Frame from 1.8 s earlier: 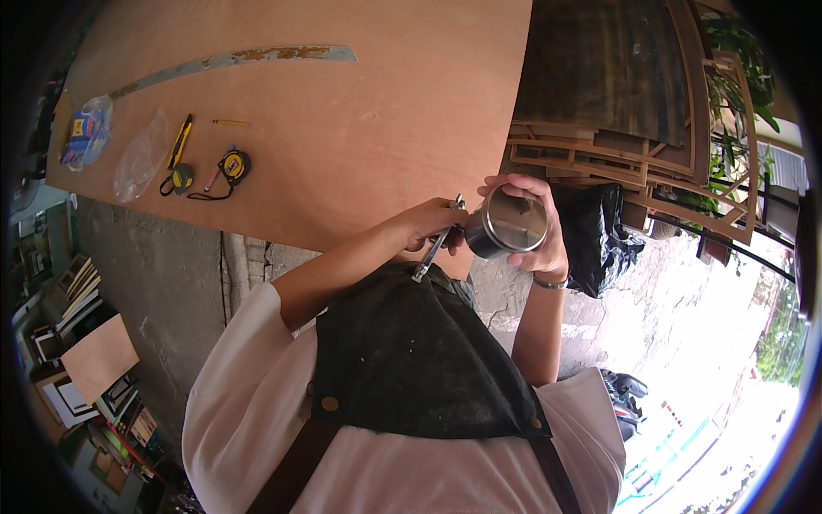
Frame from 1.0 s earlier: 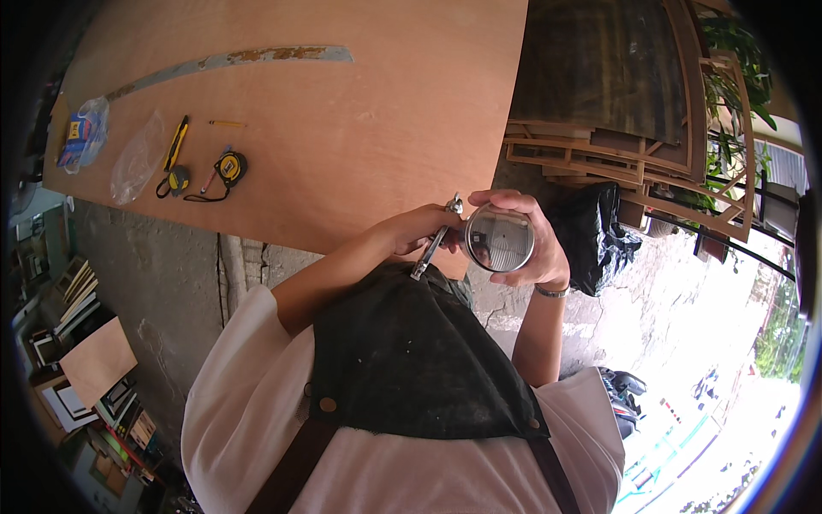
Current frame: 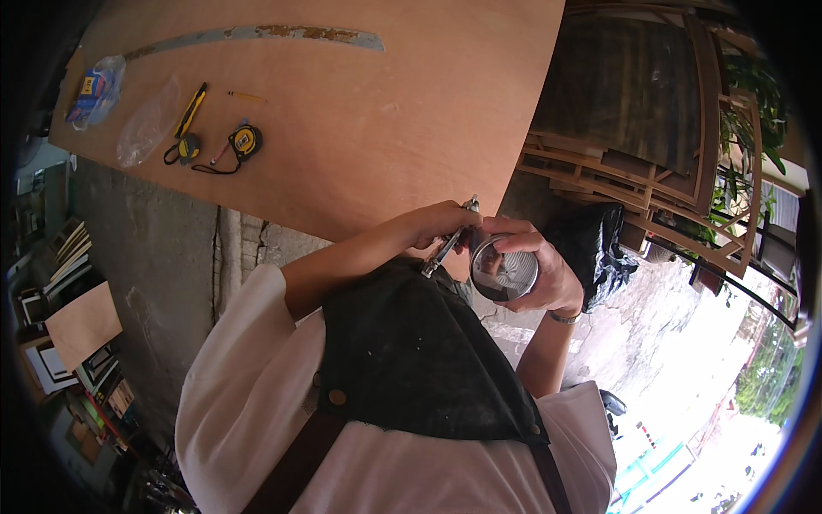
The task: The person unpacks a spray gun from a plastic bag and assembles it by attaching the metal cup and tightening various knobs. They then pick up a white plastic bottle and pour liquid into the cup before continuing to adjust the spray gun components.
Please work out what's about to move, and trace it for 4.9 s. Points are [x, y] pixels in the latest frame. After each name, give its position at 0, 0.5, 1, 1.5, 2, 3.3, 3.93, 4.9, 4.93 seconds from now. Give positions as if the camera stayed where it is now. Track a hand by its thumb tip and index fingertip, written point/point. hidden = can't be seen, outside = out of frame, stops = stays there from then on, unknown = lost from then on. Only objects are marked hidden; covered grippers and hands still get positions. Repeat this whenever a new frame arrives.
silver spray gun body: [452, 238] [446, 235] [455, 242] [452, 216] [451, 230] [451, 248] [442, 250] stops
lidded metal paint cup: [503, 266] [496, 262] [513, 253] [513, 198] [509, 212] [471, 179] [448, 179] [451, 177] [451, 171]
left hand: [484, 224]/[478, 240] [492, 218]/[481, 241] [483, 204]/[478, 231] [453, 172]/[464, 189] [442, 183]/[454, 189] [462, 228]/[469, 177] [434, 222]/[449, 213] [463, 230]/[462, 189] [464, 225]/[461, 187]
right hand: [503, 306]/[500, 246] [495, 301]/[493, 238] [507, 299]/[522, 218] [444, 274]/[462, 205] [444, 252]/[451, 222] [443, 258]/[445, 238] [443, 271]/[443, 247] [431, 262]/[450, 227] [427, 260]/[449, 224]

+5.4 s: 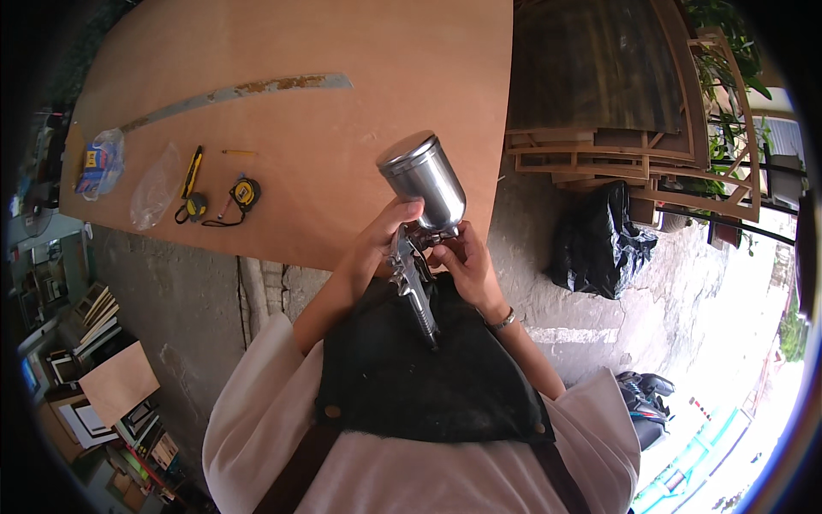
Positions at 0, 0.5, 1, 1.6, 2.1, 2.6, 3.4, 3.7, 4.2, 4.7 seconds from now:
silver spray gun body: [410, 274] [416, 279] [413, 280] [414, 289] [407, 300] [408, 281] [420, 264] [421, 263] [440, 256] [488, 211]
lidded metal paint cup: [423, 181] [435, 194] [431, 195] [429, 199] [423, 210] [418, 184] [415, 160] [415, 160] [438, 158] [517, 149]
left hand: [420, 204]/[449, 194] [440, 234]/[454, 205] [434, 239]/[456, 207] [433, 242]/[466, 186] [435, 264]/[462, 188] [428, 223]/[444, 183] [443, 204]/[435, 182] [443, 204]/[435, 181] [470, 207]/[455, 169] [405, 151]/[406, 144]
right hand: [438, 245]/[442, 228] [439, 250]/[443, 228] [440, 255]/[445, 227] [445, 259]/[445, 239] [440, 260]/[436, 238] [438, 272]/[442, 242] [424, 292]/[429, 244] [426, 291]/[431, 243] [430, 266]/[435, 236] [484, 228]/[469, 216]

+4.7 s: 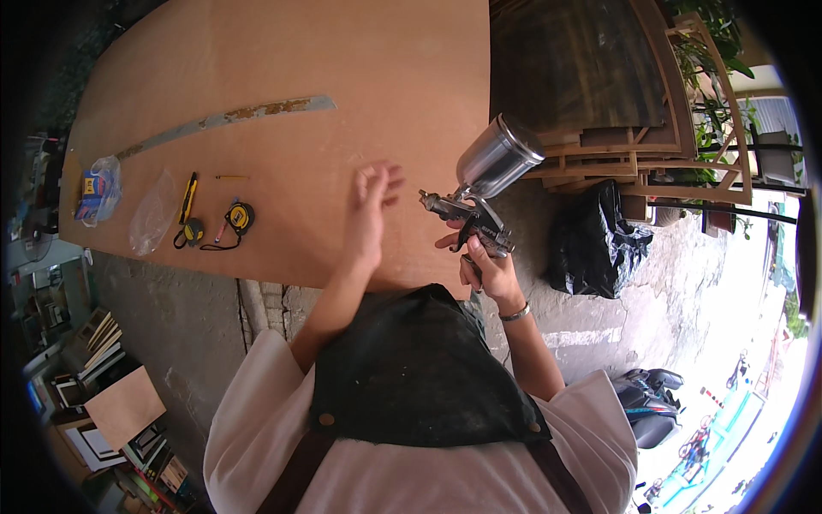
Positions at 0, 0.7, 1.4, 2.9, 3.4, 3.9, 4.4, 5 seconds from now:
silver spray gun body: [473, 221] [398, 259] [458, 260] [461, 257] [433, 219] [476, 222] [465, 246] [527, 247]
lidded metal paint cup: [497, 158] [367, 161] [462, 84] [457, 117] [523, 208] [537, 159] [506, 170] [541, 158]
left hand: [388, 168]/[390, 161] [374, 221]/[445, 225] [428, 173]/[490, 195] [440, 194]/[476, 197] [472, 242]/[422, 186] [467, 233]/[433, 179] [386, 154]/[420, 162] [485, 269]/[495, 224]
right hand: [469, 238]/[455, 227] [448, 245]/[462, 198] [483, 198]/[476, 162] [484, 198]/[469, 182] [442, 289]/[446, 223] [459, 243]/[459, 226] [456, 266]/[456, 256] [556, 261]/[490, 258]

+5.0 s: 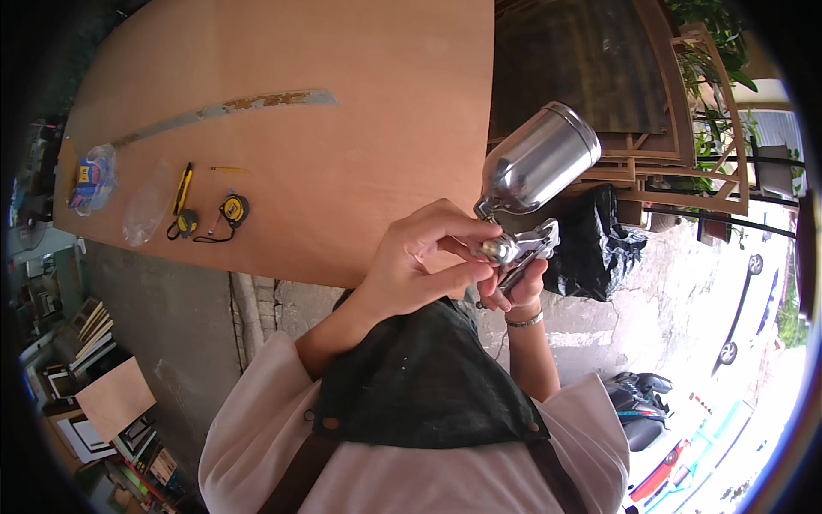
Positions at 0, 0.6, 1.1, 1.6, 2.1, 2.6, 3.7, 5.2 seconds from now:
silver spray gun body: [524, 249] [538, 249] [538, 250] [540, 253] [534, 247] [498, 215] [446, 262] [443, 241]
lidded metal paint cup: [539, 159] [536, 154] [535, 155] [545, 160] [549, 159] [523, 141] [438, 158] [475, 176]
left hand: [482, 271]/[492, 226] [512, 279]/[521, 246] [513, 281]/[523, 251] [512, 283]/[524, 252] [502, 269]/[509, 232] [440, 204]/[444, 181] [474, 196]/[438, 142] [452, 162]/[451, 123]
right hand: [552, 263]/[485, 259] [562, 258]/[494, 273] [556, 257]/[480, 263] [564, 264]/[488, 271] [562, 266]/[498, 285] [525, 238]/[474, 250] [431, 266]/[433, 239] [433, 253]/[434, 243]

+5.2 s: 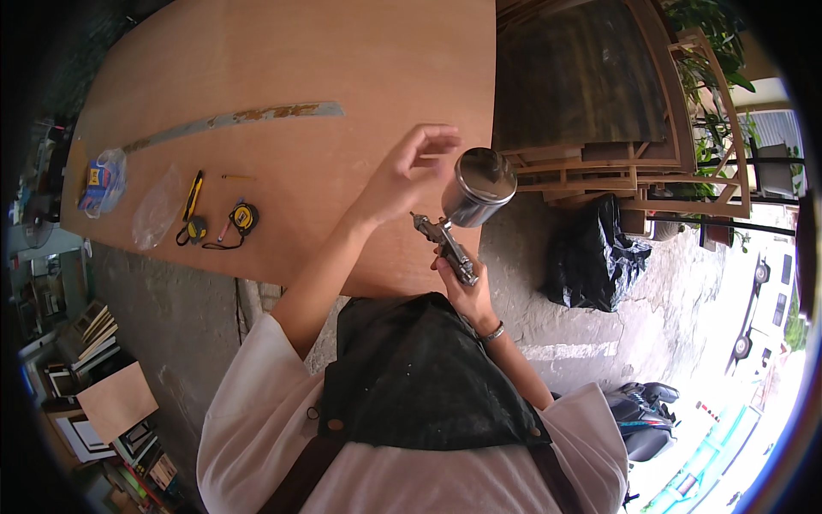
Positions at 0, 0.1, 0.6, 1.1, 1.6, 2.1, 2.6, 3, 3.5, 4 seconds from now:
silver spray gun body: [448, 249] [448, 260] [439, 265] [438, 266] [446, 264] [441, 263] [519, 233] [497, 239] [469, 236] [450, 259]
lidded metal paint cup: [479, 186] [468, 184] [454, 184] [457, 192] [465, 193] [458, 193] [558, 196] [529, 195] [495, 183] [462, 182]
left hand: [456, 172]/[455, 135] [480, 219]/[466, 155] [470, 223]/[458, 166] [472, 231]/[460, 169] [477, 235]/[458, 156] [478, 224]/[453, 162] [318, 159]/[356, 145] [303, 173]/[337, 167] [316, 174]/[343, 170] [480, 217]/[462, 164]
right hand: [438, 261]/[439, 252] [434, 264]/[436, 251] [423, 266]/[428, 246] [421, 265]/[426, 247] [427, 257]/[432, 247] [423, 258]/[429, 248] [508, 239]/[510, 240] [485, 249]/[486, 249] [462, 246]/[471, 247] [434, 260]/[439, 249]

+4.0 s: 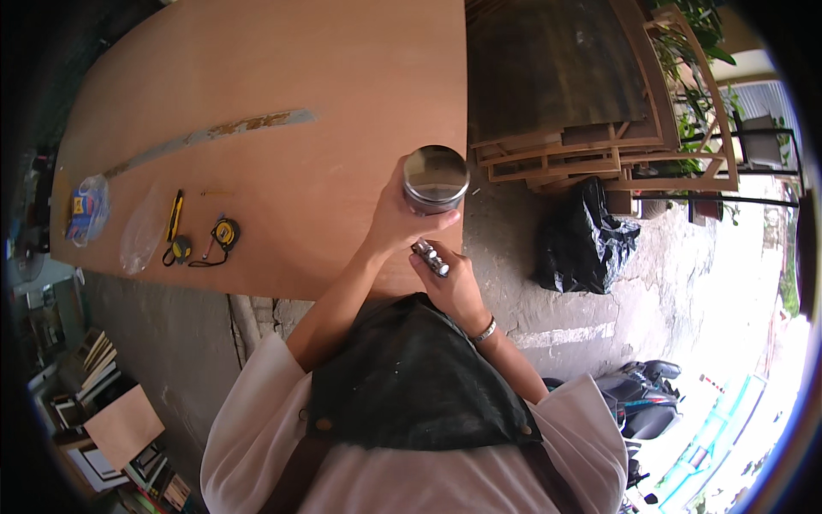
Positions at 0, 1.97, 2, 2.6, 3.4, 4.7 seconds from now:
silver spray gun body: [430, 258] [390, 281] [391, 281] [413, 291] [425, 259] [424, 255]
lidded metal paint cup: [434, 180] [357, 208] [358, 206] [362, 202] [376, 173] [379, 163]
left hand: [455, 214]/[434, 161] [381, 265]/[403, 234] [382, 268]/[405, 236] [402, 282]/[429, 237] [426, 252]/[448, 212] [423, 244]/[453, 210]
right hand: [414, 261]/[418, 249] [430, 237]/[440, 216] [428, 237]/[436, 216] [443, 253]/[437, 222] [460, 215]/[458, 189] [454, 205]/[464, 191]

